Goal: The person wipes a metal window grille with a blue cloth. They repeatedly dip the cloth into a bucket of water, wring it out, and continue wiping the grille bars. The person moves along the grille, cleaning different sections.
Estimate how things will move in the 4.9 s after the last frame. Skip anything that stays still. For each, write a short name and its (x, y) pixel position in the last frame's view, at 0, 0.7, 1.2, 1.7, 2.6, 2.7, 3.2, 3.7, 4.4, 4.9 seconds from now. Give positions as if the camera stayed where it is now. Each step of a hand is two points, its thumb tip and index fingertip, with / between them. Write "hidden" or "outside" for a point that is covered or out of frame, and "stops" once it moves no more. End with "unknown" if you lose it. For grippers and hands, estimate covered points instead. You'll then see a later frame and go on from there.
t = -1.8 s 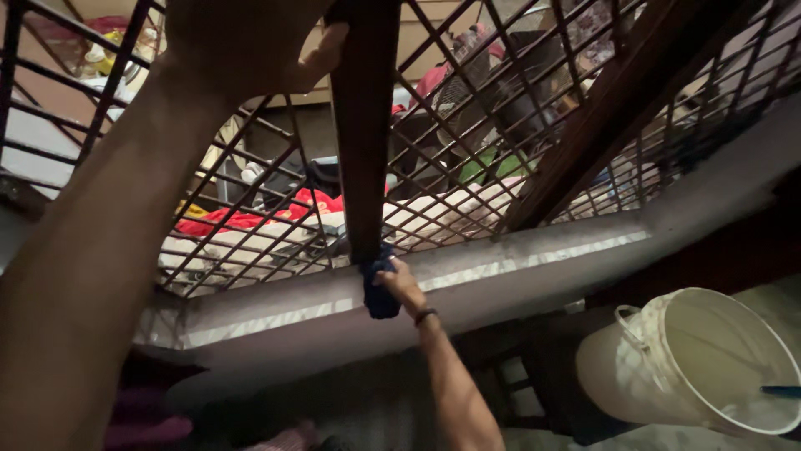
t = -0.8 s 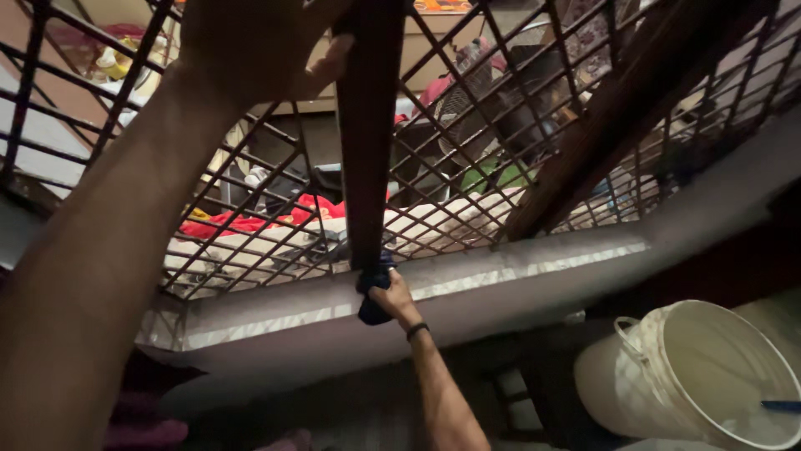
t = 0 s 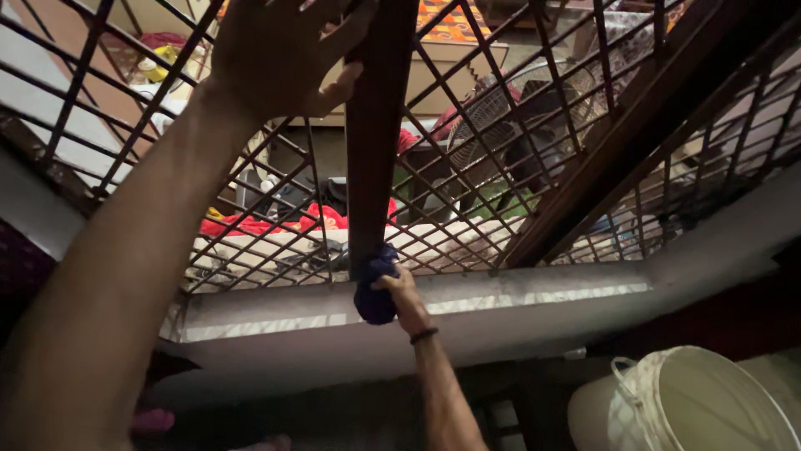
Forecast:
dark blue cloth: (374, 286) (366, 293) (361, 305) (358, 296) (353, 290) (347, 289) (351, 273) (346, 279) (359, 286) (349, 266)
left hand: (343, 74)/(351, 16) (321, 79)/(331, 22) (338, 117)/(330, 42) (347, 230)/(338, 163) (323, 189)/(265, 165) (319, 195)/(264, 170) (323, 217)/(305, 168) (315, 220)/(294, 170) (318, 222)/(296, 173) (316, 228)/(284, 182)
right hand: (374, 287)/(370, 271) (366, 294)/(361, 282) (365, 302)/(363, 285) (360, 302)/(352, 283) (350, 300)/(343, 276) (348, 303)/(344, 281) (349, 298)/(342, 276) (353, 291)/(348, 273) (361, 304)/(358, 282) (344, 291)/(340, 265)

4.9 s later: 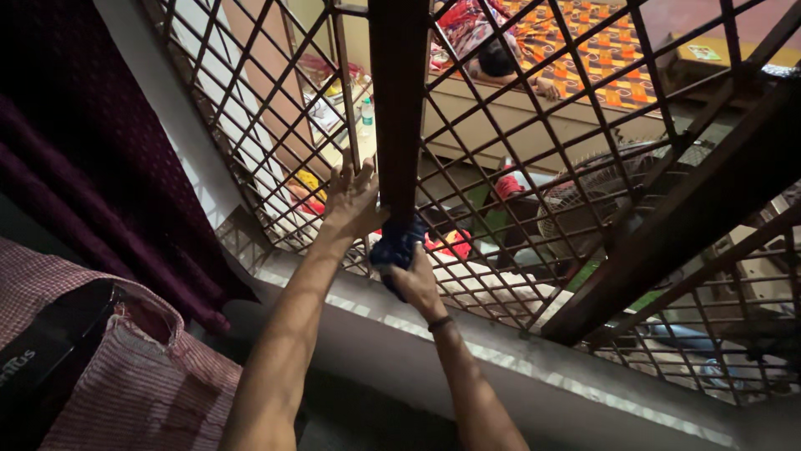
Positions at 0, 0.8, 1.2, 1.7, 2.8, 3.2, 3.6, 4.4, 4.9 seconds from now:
dark blue cloth: (397, 251) (398, 246) (399, 249) (396, 244) (402, 227) (398, 222) (397, 229) (403, 217) (405, 211)
left hand: (387, 213)/(378, 169) (387, 213)/(383, 176) (386, 209)/(382, 177) (390, 210)/(380, 171) (372, 186)/(383, 170) (375, 195)/(381, 167) (373, 178)/(381, 168) (382, 201)/(381, 169) (379, 198)/(380, 167)
right hand: (384, 267)/(391, 248) (390, 252)/(397, 236) (393, 257)/(405, 239) (395, 238)/(400, 231) (395, 227)/(398, 211) (391, 227)/(395, 206) (385, 237)/(400, 215) (392, 236)/(404, 214) (399, 228)/(404, 193)

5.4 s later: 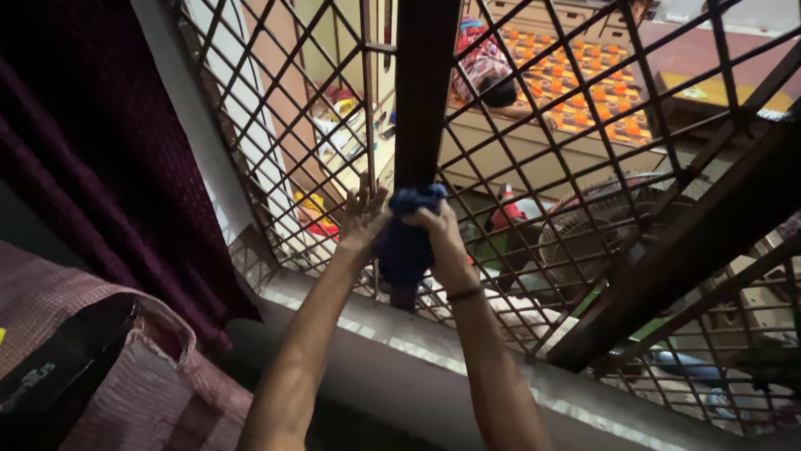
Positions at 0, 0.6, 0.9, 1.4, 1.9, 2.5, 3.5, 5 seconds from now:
dark blue cloth: (407, 236) (410, 224) (408, 213) (406, 209) (415, 183) (409, 177) (409, 183) (397, 147)
left hand: (387, 221)/(391, 207) (400, 244)/(391, 192) (398, 239)/(388, 197) (396, 238)/(391, 202) (390, 223)/(393, 194) (389, 218)/(390, 181) (398, 217)/(388, 176) (400, 218)/(389, 180)
right hand: (412, 217)/(405, 201) (396, 235)/(406, 200) (398, 229)/(404, 196) (396, 232)/(407, 210) (404, 198)/(411, 177) (400, 188)/(404, 158) (401, 210)/(415, 176) (382, 159)/(393, 116)

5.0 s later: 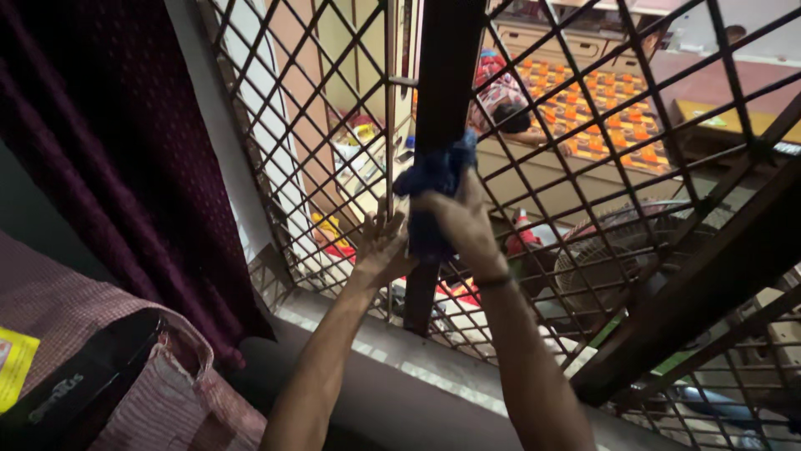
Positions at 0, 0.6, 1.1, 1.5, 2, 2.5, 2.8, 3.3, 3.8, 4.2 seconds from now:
dark blue cloth: (433, 185) (437, 165) (434, 160) (443, 155) (485, 233) (527, 310) (526, 336) (522, 341) (468, 108) (470, 163)
left hand: (426, 250)/(419, 213) (419, 257)/(415, 220) (412, 258)/(407, 215) (417, 251)/(414, 210) (421, 250)/(418, 210) (434, 248)/(434, 214) (493, 321)/(482, 275) (535, 345)/(526, 311) (498, 140)/(458, 90) (496, 180)/(464, 150)
right hand: (419, 196)/(431, 156) (433, 166)/(441, 142) (423, 175)/(434, 148) (429, 181)/(456, 163) (464, 254)/(489, 232) (521, 329)/(535, 313) (514, 342)/(525, 326) (567, 340)/(559, 342) (790, 232)/outside (739, 222)/outside

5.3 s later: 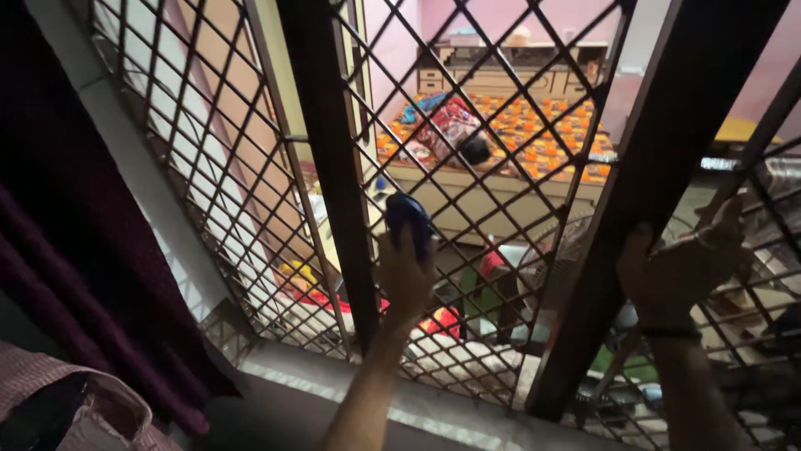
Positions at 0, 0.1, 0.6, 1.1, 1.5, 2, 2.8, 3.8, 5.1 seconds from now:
dark blue cloth: (409, 222) (428, 244) (429, 240) (367, 179) (422, 249) (417, 253) (430, 240) (341, 155) (515, 326)
left hand: (435, 241)/(406, 223) (453, 259)/(427, 243) (434, 287)/(424, 249) (399, 192)/(366, 169) (443, 275)/(421, 241) (429, 267)/(414, 234) (458, 257)/(424, 232) (378, 163)/(331, 148) (531, 357)/(518, 333)
right hand: (646, 230)/(729, 209) (643, 233)/(728, 211) (633, 226)/(737, 193) (639, 231)/(742, 210) (634, 229)/(740, 208) (635, 233)/(722, 199) (636, 227)/(714, 198) (627, 232)/(707, 197) (632, 224)/(729, 186)

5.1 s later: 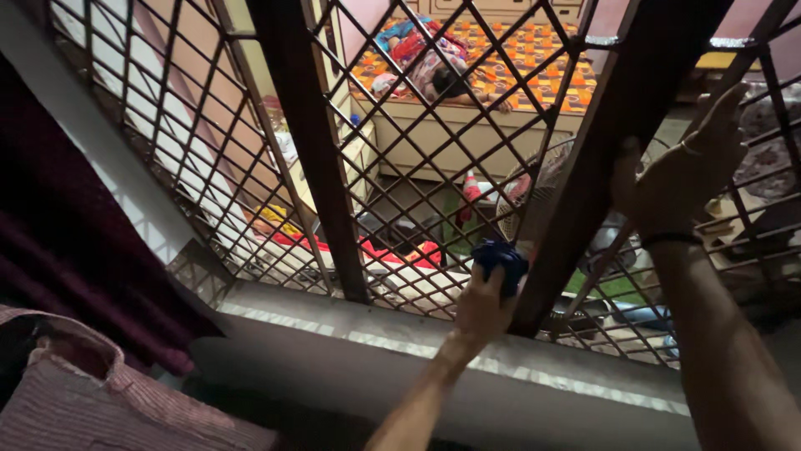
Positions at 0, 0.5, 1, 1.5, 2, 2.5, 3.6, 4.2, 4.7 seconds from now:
dark blue cloth: (499, 263) (324, 46) (368, 72) (431, 144) outside (388, 98) outside (418, 93) (501, 210)
left hand: (515, 292)/(503, 269) (360, 71)/(313, 34) (407, 102)/(361, 62) (457, 187)/(433, 140) outside (430, 130)/(383, 87) (348, 9)/outside (445, 125)/(410, 93) (524, 243)/(506, 213)
right hand: (628, 152)/(738, 107) (635, 158)/(734, 112) (634, 156)/(723, 125) (633, 158)/(731, 113) (631, 161)/(742, 114) (625, 156)/(733, 114) (625, 159)/(732, 114) (632, 155)/(748, 113) (628, 149)/(736, 113)

